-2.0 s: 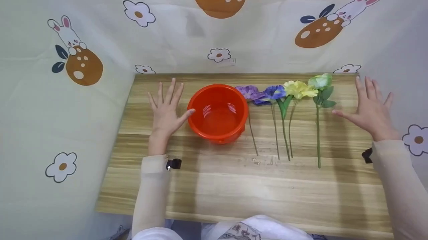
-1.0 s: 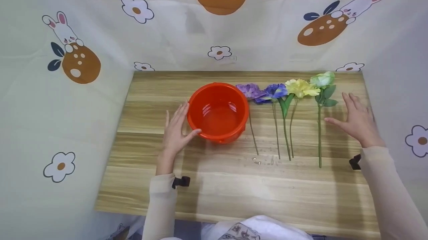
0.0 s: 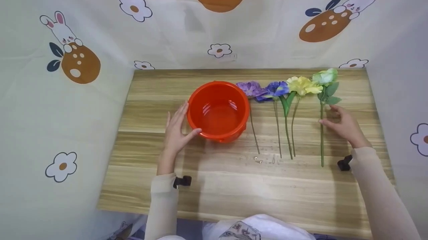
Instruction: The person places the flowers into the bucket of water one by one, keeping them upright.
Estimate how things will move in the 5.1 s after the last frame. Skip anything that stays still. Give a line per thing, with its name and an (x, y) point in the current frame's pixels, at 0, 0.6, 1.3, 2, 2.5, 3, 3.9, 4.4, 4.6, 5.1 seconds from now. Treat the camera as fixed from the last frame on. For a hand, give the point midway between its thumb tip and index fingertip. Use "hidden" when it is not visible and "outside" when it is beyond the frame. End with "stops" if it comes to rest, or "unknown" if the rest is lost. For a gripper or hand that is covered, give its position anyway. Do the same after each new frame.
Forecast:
pale green rose with leafy stem: (322, 105) (322, 105) (321, 105) (322, 106) (328, 103) (333, 96) (334, 90) (332, 88) (330, 86) (323, 82)
right hand: (323, 114) (322, 115) (318, 120) (319, 120) (323, 117) (326, 114) (326, 109) (322, 108) (320, 106) (313, 103)

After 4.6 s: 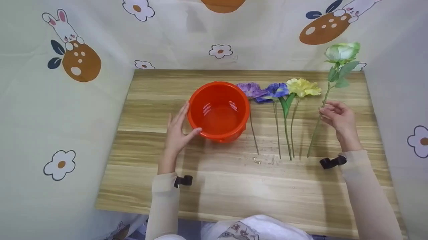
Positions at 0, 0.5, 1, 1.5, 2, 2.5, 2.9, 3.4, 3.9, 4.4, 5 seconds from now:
pale green rose with leafy stem: (329, 88) (323, 84) (313, 77) (301, 68) (285, 56) (269, 45) (256, 41) (234, 51) (220, 69) (209, 84) (209, 83)
right hand: (319, 108) (313, 105) (304, 99) (292, 90) (277, 80) (261, 71) (246, 68) (226, 76) (214, 90) (207, 105) (207, 105)

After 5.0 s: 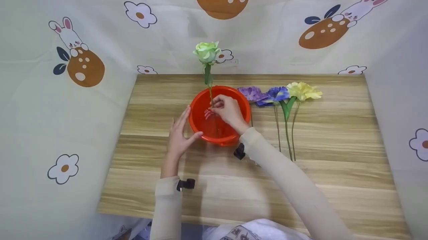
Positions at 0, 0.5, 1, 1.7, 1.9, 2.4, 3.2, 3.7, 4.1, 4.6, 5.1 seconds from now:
right hand: (209, 109) (210, 107) (212, 106) (212, 105) (213, 105) (214, 101) (232, 91) (267, 85) (289, 90) (298, 103) (299, 110)

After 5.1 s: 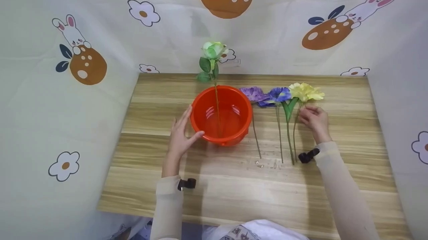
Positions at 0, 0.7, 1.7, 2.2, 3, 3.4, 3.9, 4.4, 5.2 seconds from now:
yellow flower with thin stem: (300, 107) (298, 107) (304, 105) (309, 101) (312, 92) (311, 88) (308, 83) (302, 77) (286, 68)
right hand: (301, 111) (297, 115) (298, 114) (303, 111) (306, 103) (305, 99) (302, 95) (295, 89) (280, 79)

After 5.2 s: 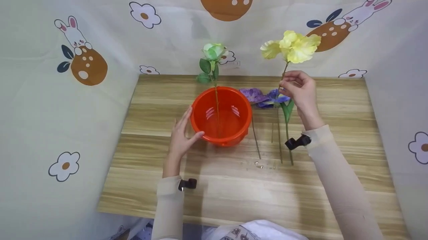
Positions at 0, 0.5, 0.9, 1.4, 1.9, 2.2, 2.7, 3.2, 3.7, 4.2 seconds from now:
yellow flower with thin stem: (285, 69) (274, 66) (265, 64) (256, 63) (247, 65) (244, 70) (239, 79) (234, 87) (229, 91) (219, 94)
right hand: (279, 80) (268, 77) (259, 75) (250, 72) (243, 73) (240, 77) (236, 82) (231, 88) (226, 92) (216, 95)

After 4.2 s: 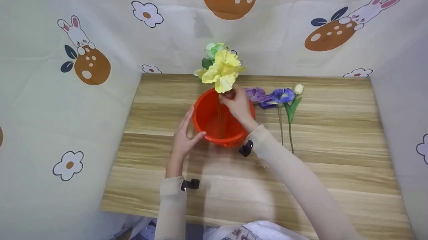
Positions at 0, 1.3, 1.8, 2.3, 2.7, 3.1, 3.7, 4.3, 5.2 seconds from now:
yellow flower with thin stem: (221, 94) (213, 100) (205, 96) stops
right hand: (218, 95) (207, 105) (206, 108) (209, 107) (212, 103) (216, 100) (222, 97) (229, 94) (249, 89)

